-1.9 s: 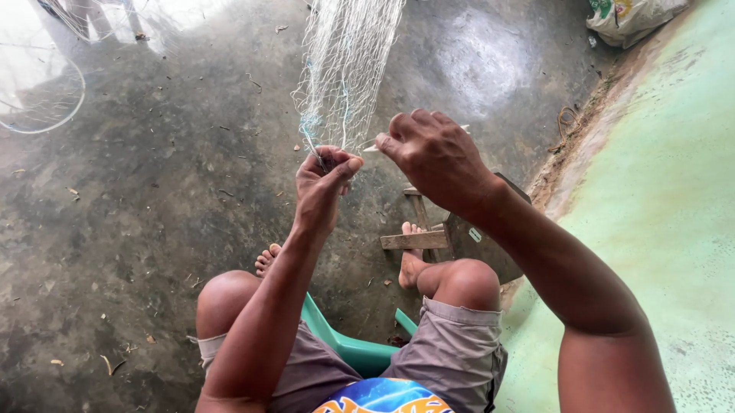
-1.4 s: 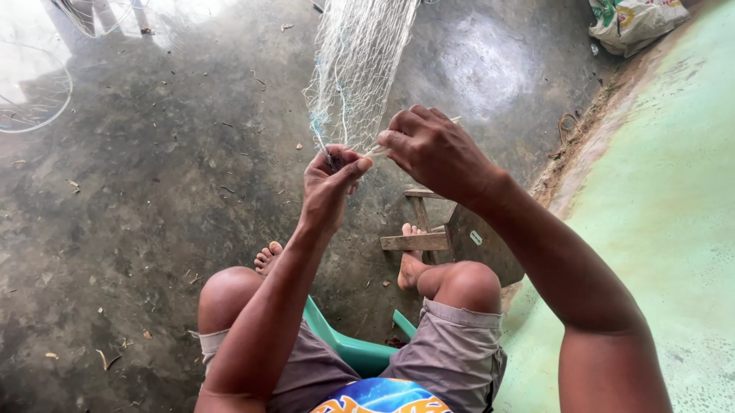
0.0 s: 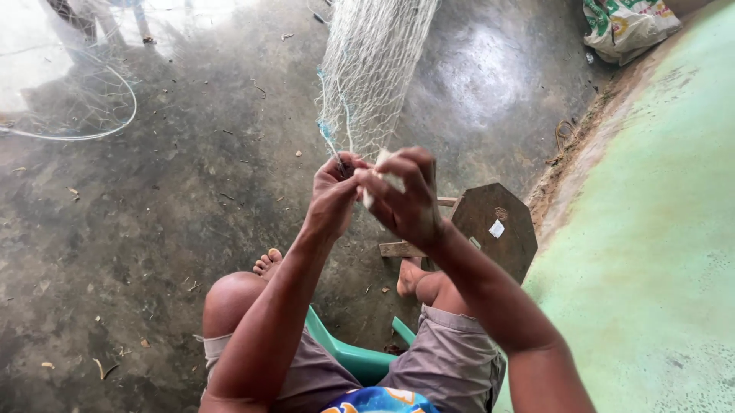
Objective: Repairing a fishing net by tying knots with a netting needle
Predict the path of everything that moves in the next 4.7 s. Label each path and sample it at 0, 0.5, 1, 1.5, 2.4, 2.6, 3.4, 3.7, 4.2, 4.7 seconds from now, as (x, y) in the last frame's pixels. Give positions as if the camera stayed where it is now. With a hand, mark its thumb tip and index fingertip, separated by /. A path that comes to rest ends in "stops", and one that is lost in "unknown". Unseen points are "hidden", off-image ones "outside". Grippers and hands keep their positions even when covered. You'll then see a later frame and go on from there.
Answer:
white fishing net: (367, 75) (375, 81) (377, 78) (369, 79) (370, 87) (371, 94) (357, 91) (353, 91) (339, 90) (343, 93)
pale netting needle: (374, 181) (397, 275) (410, 249) (402, 279) (357, 286) (349, 294) (375, 296) (374, 306) (420, 274) (362, 298)
left hand: (375, 170)/(364, 164) (384, 176)/(366, 168) (384, 181)/(367, 172) (375, 178)/(358, 170) (376, 189)/(361, 181) (372, 198)/(358, 188) (363, 164)/(359, 169) (359, 165)/(356, 172) (330, 161)/(336, 164) (345, 182)/(338, 178)
right hand: (361, 187)/(362, 179) (390, 297)/(382, 279) (411, 224)/(398, 221) (379, 265)/(377, 256) (346, 287)/(337, 283) (341, 297)/(334, 292) (360, 296)/(351, 298) (360, 307)/(354, 310) (398, 277)/(389, 277) (351, 293)/(341, 286)

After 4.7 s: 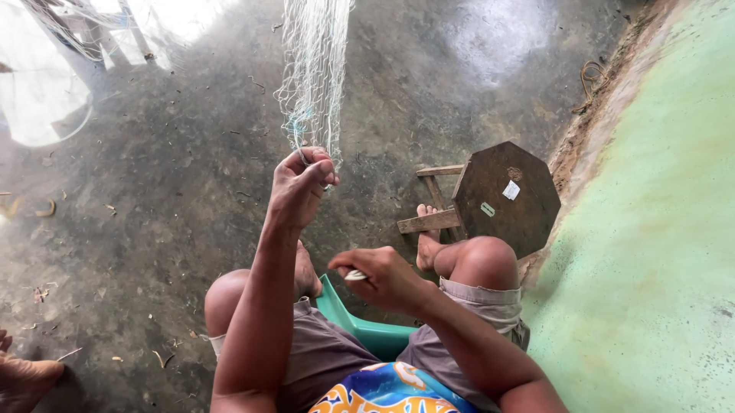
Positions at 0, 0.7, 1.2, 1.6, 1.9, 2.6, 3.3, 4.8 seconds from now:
white fishing net: (314, 73) (302, 64) (308, 61) (322, 61) (323, 54) (312, 53) (318, 59) (330, 39)
pale netting needle: (356, 275) (369, 146) (350, 135) (351, 150) (332, 162) (360, 148) (349, 145) (344, 153)
left hand: (331, 164)/(324, 161) (309, 158)/(306, 157) (321, 156)/(316, 158) (327, 160)/(324, 159) (334, 154)/(331, 153) (318, 146)/(315, 148) (324, 148)/(322, 150) (338, 146)/(337, 146)
right hand: (344, 272)/(333, 266) (371, 148)/(367, 137) (353, 137)/(355, 129) (353, 152)/(356, 145) (326, 172)/(327, 154) (366, 161)/(357, 142) (353, 150)/(351, 137) (332, 156)/(328, 139)

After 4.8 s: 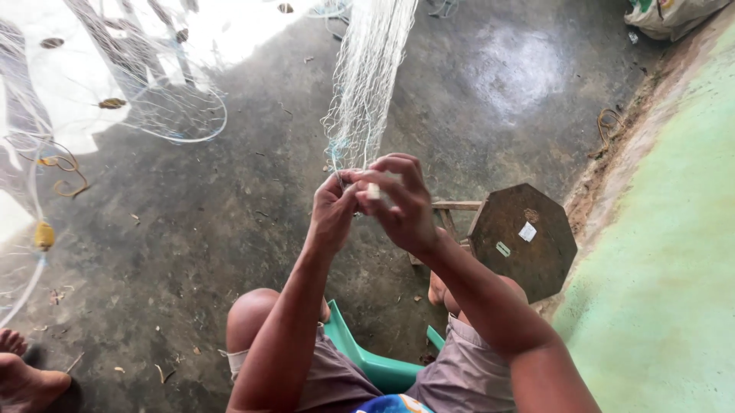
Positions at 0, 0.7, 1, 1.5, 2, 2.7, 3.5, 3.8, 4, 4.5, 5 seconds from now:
white fishing net: (367, 83) (364, 69) (358, 73) (355, 80) (344, 80) (342, 91) (338, 99) (340, 99) (345, 98) (362, 97) (418, 89)
pale netting needle: (374, 190) (426, 182) (423, 171) (423, 155) (417, 144) (450, 88) (464, 77) (482, 77) (488, 81) (548, 190) (542, 242)
left hand: (365, 181)/(364, 180) (365, 182)/(360, 180) (357, 178)/(353, 175) (353, 177)/(349, 175) (343, 177)/(340, 173) (342, 184)/(338, 182) (351, 192)/(335, 187) (355, 191)/(337, 189) (357, 190)/(340, 191) (373, 179)/(359, 180) (423, 172)/(412, 176)
right hand: (362, 193)/(361, 176) (407, 199)/(404, 199) (404, 181)/(403, 182) (407, 161)/(404, 160) (404, 145)/(400, 144) (445, 87)/(444, 86) (462, 79)/(461, 73) (480, 73)/(478, 73) (489, 79)/(484, 75) (520, 192)/(518, 192) (539, 244)/(533, 242)

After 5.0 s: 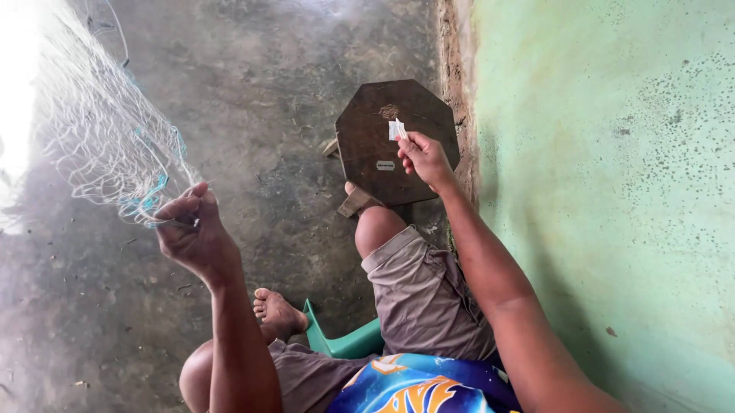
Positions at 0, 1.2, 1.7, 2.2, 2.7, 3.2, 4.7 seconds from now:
white fishing net: (98, 126) (146, 103) (97, 76) (99, 89) (109, 106) (120, 114) (104, 124)
pale netting needle: (403, 133) (385, 149) stops
razor blade: (385, 165) (363, 167) (256, 150) (257, 144) (247, 147) (245, 153) (272, 149)
left hand: (207, 189)/(195, 204) (253, 158)/(240, 163) (239, 165)/(224, 169) (234, 166)/(219, 171) (231, 167)/(220, 173) (230, 171)/(219, 175) (210, 181)/(200, 186)
right hand: (401, 138)/(397, 138) (367, 166)/(368, 163) (257, 144)/(257, 138) (259, 143)/(258, 134) (248, 153)/(248, 145) (246, 152)/(247, 150) (275, 147)/(271, 147)

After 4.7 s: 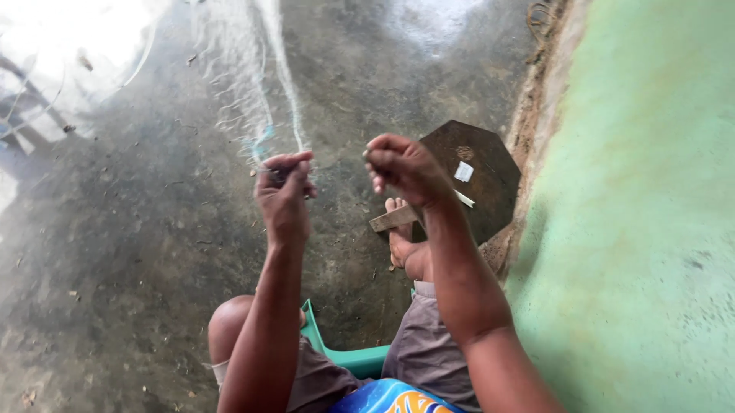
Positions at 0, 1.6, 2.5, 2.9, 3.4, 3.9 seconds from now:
white fishing net: (247, 80) (198, 208) (292, 177) (291, 148) (298, 130) (321, 110)
razor blade: (367, 155) (443, 208) stops
left hand: (305, 162)/(296, 163) (227, 330)/(212, 321) (173, 342)/(157, 336) (198, 276)/(194, 266) (217, 267)/(216, 257) (235, 268)/(235, 258)
right hand: (372, 154)/(368, 152) outside (492, 189)/(478, 186) (479, 193)/(465, 190) (483, 187)/(469, 183) (507, 187)/(493, 183)

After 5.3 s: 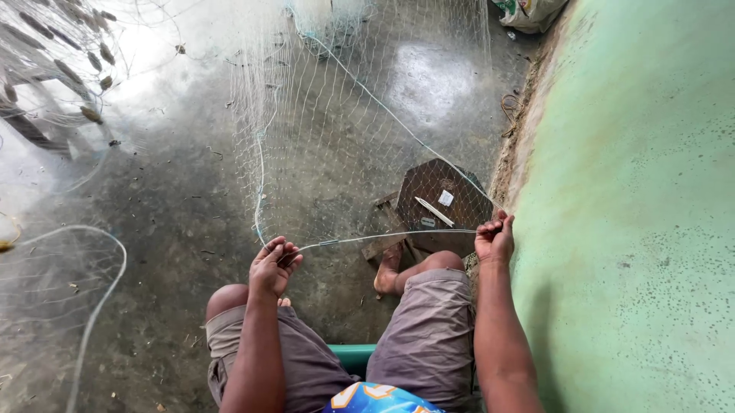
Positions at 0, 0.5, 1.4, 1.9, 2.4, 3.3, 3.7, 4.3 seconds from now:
white fishing net: (350, 132) (350, 131) (325, 114) (308, 77) (292, 68) (295, 82) (300, 83) (306, 82)
left hand: (279, 244)/(281, 238) (259, 237)/(259, 233) (229, 211)/(235, 214) (229, 132)/(229, 142) (225, 117)/(229, 110) (265, 112)/(269, 107) (260, 112)/(263, 107) (269, 115)/(273, 112)
right hand: (515, 215)/(501, 210) (506, 211)/(492, 207) (473, 189)/(454, 193) (434, 147)/(432, 151) (391, 145)/(388, 145) (382, 152)/(384, 149) (388, 148)/(386, 147) (392, 148)/(388, 149)

